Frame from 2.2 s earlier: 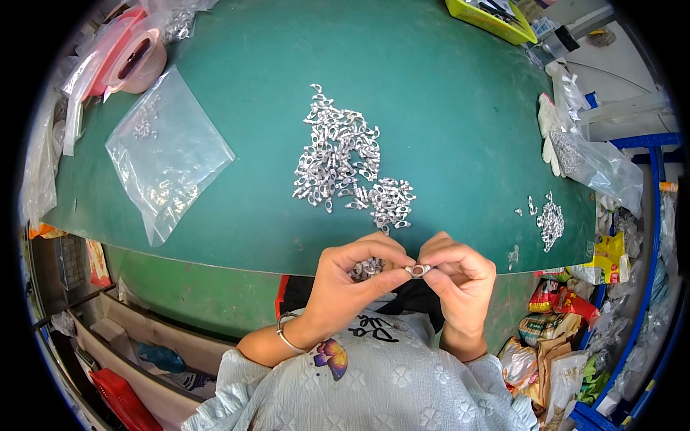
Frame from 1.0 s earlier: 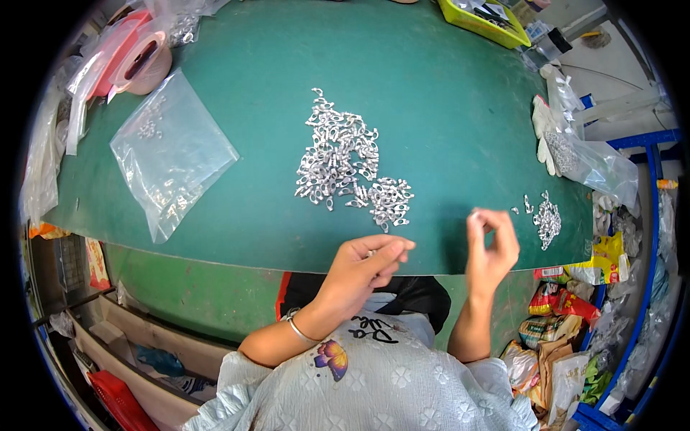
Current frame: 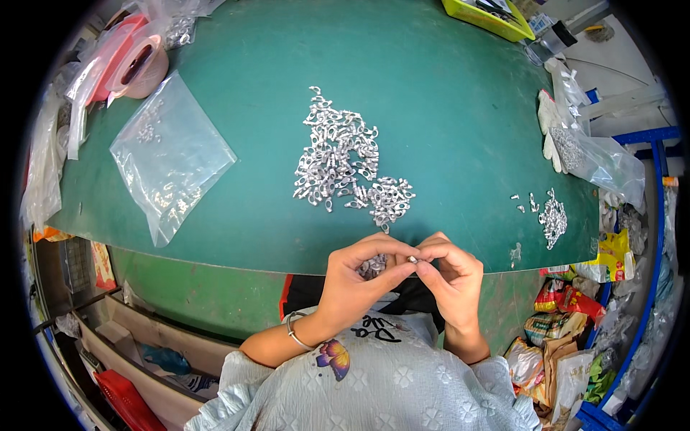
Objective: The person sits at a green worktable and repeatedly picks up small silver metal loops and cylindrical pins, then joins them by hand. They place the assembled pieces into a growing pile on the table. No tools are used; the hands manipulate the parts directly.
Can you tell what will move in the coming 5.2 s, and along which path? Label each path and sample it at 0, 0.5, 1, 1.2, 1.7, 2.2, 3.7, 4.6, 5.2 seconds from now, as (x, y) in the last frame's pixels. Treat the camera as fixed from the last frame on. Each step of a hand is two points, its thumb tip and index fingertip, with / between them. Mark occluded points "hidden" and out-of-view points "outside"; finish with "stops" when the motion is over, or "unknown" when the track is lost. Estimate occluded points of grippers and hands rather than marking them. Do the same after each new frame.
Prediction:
handful of silver metal clasps: (372, 266) (378, 264) (381, 265) (372, 273) (364, 269) (364, 258) (365, 259) (363, 254) (375, 266)
silver metal clasp: (413, 260) (416, 269) (414, 268) (385, 265) hidden hidden hidden hidden hidden
silver metal clasp: hidden hidden hidden hidden (412, 207) (411, 246) (501, 208) (519, 206) (519, 206)
silver metal clasp: hidden hidden hidden hidden hidden hidden hidden (413, 243) (413, 272)
left hand: (408, 269)/(412, 254) (405, 265)/(417, 262) (400, 263)/(416, 264) (378, 251)/(388, 260) (376, 235)/(393, 235) (398, 259)/(399, 236) (393, 254)/(404, 250) (398, 254)/(401, 238) (401, 269)/(410, 263)
right hand: (412, 266)/(416, 259) (405, 277)/(419, 260) (403, 274)/(415, 258) (421, 232)/(428, 217) (418, 211)/(425, 204) (408, 252)/(410, 240) (504, 212)/(506, 207) (414, 247)/(418, 237) (405, 284)/(409, 265)

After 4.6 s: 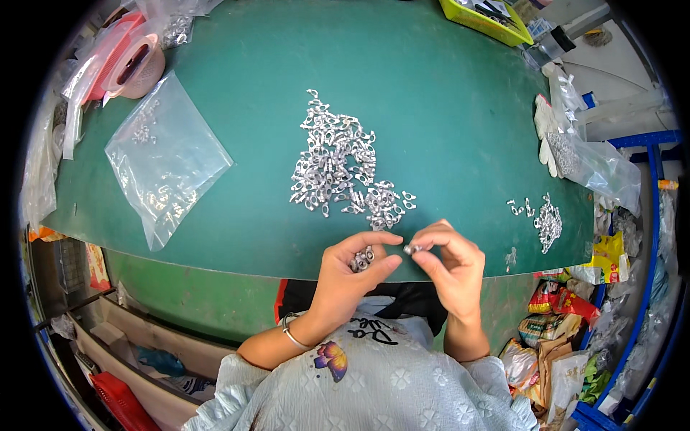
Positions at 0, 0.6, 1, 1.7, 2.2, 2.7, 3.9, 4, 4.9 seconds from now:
handful of silver metal clasps: (361, 260) (373, 272) (372, 274) (364, 279) (357, 261) (367, 256) (365, 283) (371, 285) (392, 279)
silver metal clasp: (411, 249) (411, 278) (410, 285) (405, 278) (364, 244) hidden hidden hidden hidden
silver metal clasp: (409, 205) (409, 205) (409, 205) (409, 205) (413, 204) (403, 250) (414, 272) (421, 275) (437, 292)
left hand: (396, 259)/(399, 244) (399, 275)/(408, 269) (397, 281)/(406, 273) (399, 279)/(400, 271) (356, 238)/(369, 231) (398, 256)/(398, 241) (408, 283)/(406, 269) (414, 286)/(412, 271) (426, 283)/(433, 283)
right hand: (412, 253)/(416, 243) (403, 290)/(408, 272) (401, 293)/(410, 279) (405, 280)/(409, 266) (423, 207)/(426, 200) (410, 255)/(419, 246) (419, 274)/(412, 266) (426, 280)/(420, 268) (417, 298)/(439, 280)

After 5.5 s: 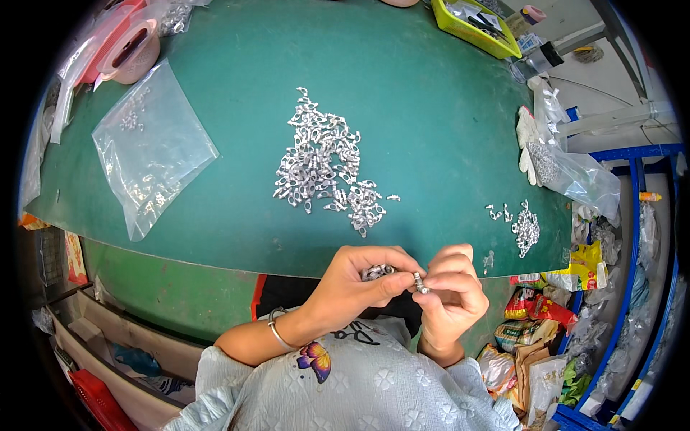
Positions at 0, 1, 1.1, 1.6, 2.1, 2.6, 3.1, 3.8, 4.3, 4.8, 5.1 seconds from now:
handful of silver metal clasps: (376, 273) (378, 277) (377, 277) (367, 273) (345, 255) (350, 280) (361, 269) (342, 270) (330, 259) (349, 259) (353, 260)
silver metal clasp: (419, 283) (407, 293) (406, 293) (384, 260) hidden hidden hidden hidden hidden hidden hidden
silver metal clasp: (394, 198) (394, 198) (394, 198) (394, 198) (389, 247) (400, 276) (399, 279) (503, 218) hidden hidden hidden
silver metal clasp: hidden hidden hidden hidden hidden hidden hidden hidden (389, 213) (393, 258) (395, 262)
left hand: (410, 277)/(416, 277) (406, 277)/(417, 294) (407, 277)/(420, 293) (380, 244)/(390, 257) (376, 257)/(380, 245) (389, 279)/(395, 266) (385, 272)/(403, 271) (363, 244)/(378, 241) (359, 251)/(369, 249) (378, 254)/(390, 247) (379, 258)/(393, 252)
right hand: (399, 294)/(421, 281) (393, 294)/(412, 291) (395, 293)/(412, 291) (404, 247)/(413, 232) (387, 252)/(396, 242) (390, 284)/(401, 265) (384, 288)/(400, 272) (507, 222)/(514, 217) (394, 222)/(399, 213) (395, 264)/(402, 253) (396, 267)/(403, 256)

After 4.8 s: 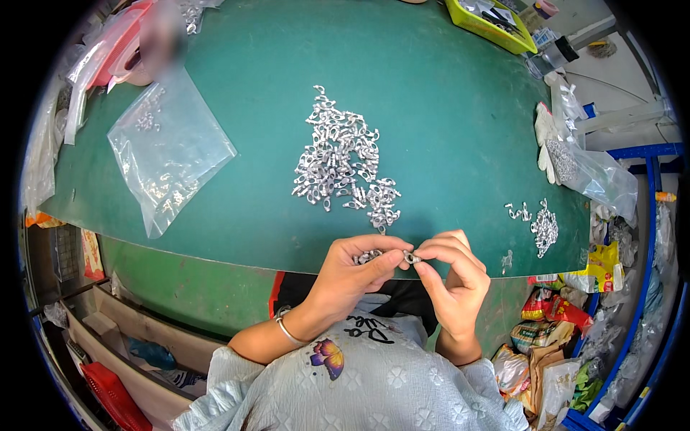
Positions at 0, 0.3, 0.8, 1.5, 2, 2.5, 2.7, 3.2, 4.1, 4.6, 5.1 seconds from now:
handful of silver metal clasps: (367, 258) (370, 259) (376, 263) (397, 275) (393, 277) (391, 276) (391, 275) (388, 275) (388, 275) (355, 248) (330, 228)
silver metal clasp: (411, 258) (413, 261) (422, 269) (451, 287) (448, 292) (445, 291) (444, 291) (441, 290) (442, 291) (423, 231) hidden
left hand: (396, 253)/(408, 246) (396, 257)/(411, 251) (404, 264)/(420, 260) (429, 280)/(446, 279) (425, 283)/(442, 284) (423, 282)/(441, 285) (422, 281)/(441, 284) (419, 280)/(436, 283) (420, 282)/(436, 282) (382, 224)/(401, 226) (339, 198)/(359, 199)
right hand: (413, 263)/(420, 252) (414, 266)/(420, 255) (419, 275)/(428, 263) (445, 294)/(456, 281) (438, 298)/(453, 286) (433, 298)/(450, 286) (432, 298)/(450, 287) (431, 297)/(448, 284) (431, 296)/(447, 283) (426, 233)/(432, 218) (368, 17)/(365, 11)

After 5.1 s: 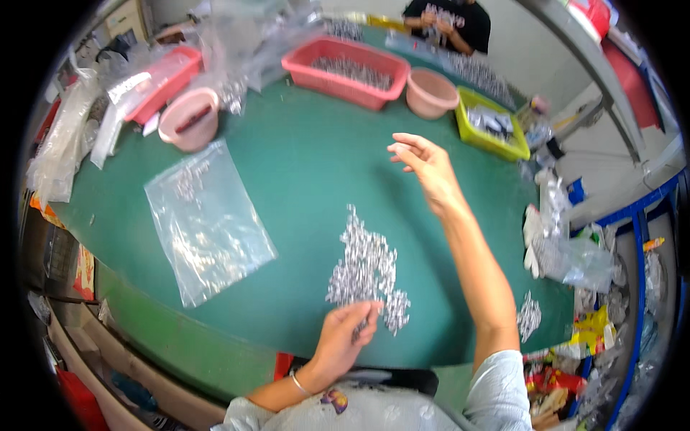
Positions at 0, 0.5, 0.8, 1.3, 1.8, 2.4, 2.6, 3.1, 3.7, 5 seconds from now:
handful of silver metal clasps: (357, 329) (361, 346) (366, 354) (369, 341) (379, 354) (382, 364) (382, 366) (388, 369) (384, 362) (356, 343)
silver metal clasp: hidden hidden (401, 293) (414, 326) (419, 348) (421, 358) (421, 360) (426, 363) (422, 360) hidden
left hand: (366, 307)/(380, 307) (368, 318)/(383, 320) (375, 327)/(387, 330) (392, 337)/(397, 330) (408, 352)/(412, 346) (414, 366)/(417, 355) (412, 367)/(417, 356) (421, 368)/(425, 358) (415, 364)/(419, 354) (378, 335)/(386, 333)
right hand: (400, 153)/(396, 142) (411, 301)/(409, 290) (404, 298)/(407, 288) (411, 330)/(418, 319) (416, 355)/(427, 340) (421, 363)/(424, 352) (421, 363)/(423, 353) (424, 366)/(422, 357) (417, 369)/(424, 356) (407, 294)/(409, 289)

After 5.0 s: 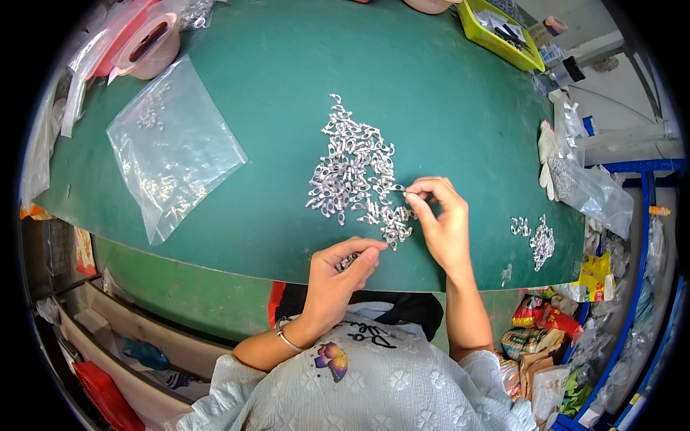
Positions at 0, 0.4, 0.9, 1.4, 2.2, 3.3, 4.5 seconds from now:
handful of silver metal clasps: (347, 262) (353, 261) (344, 251) (317, 239) (350, 252) (379, 267) (364, 261)
silver metal clasp: (400, 189) (422, 225) (425, 215) hidden hidden hidden hidden
silver metal clasp: hidden hidden hidden hidden (408, 216) (415, 273) hidden
left hand: (374, 251)/(384, 248) (379, 253)/(389, 247) (371, 242)/(380, 237) (345, 228)/(353, 222) (379, 245)/(383, 228) (404, 267)/(420, 261) (394, 259)/(400, 241)
right hand: (409, 199)/(411, 192) (433, 221)/(419, 213) (432, 209)/(422, 212) (398, 7)/(385, 6) (407, 227)/(413, 209) (414, 281)/(421, 267) (422, 251)/(420, 239)

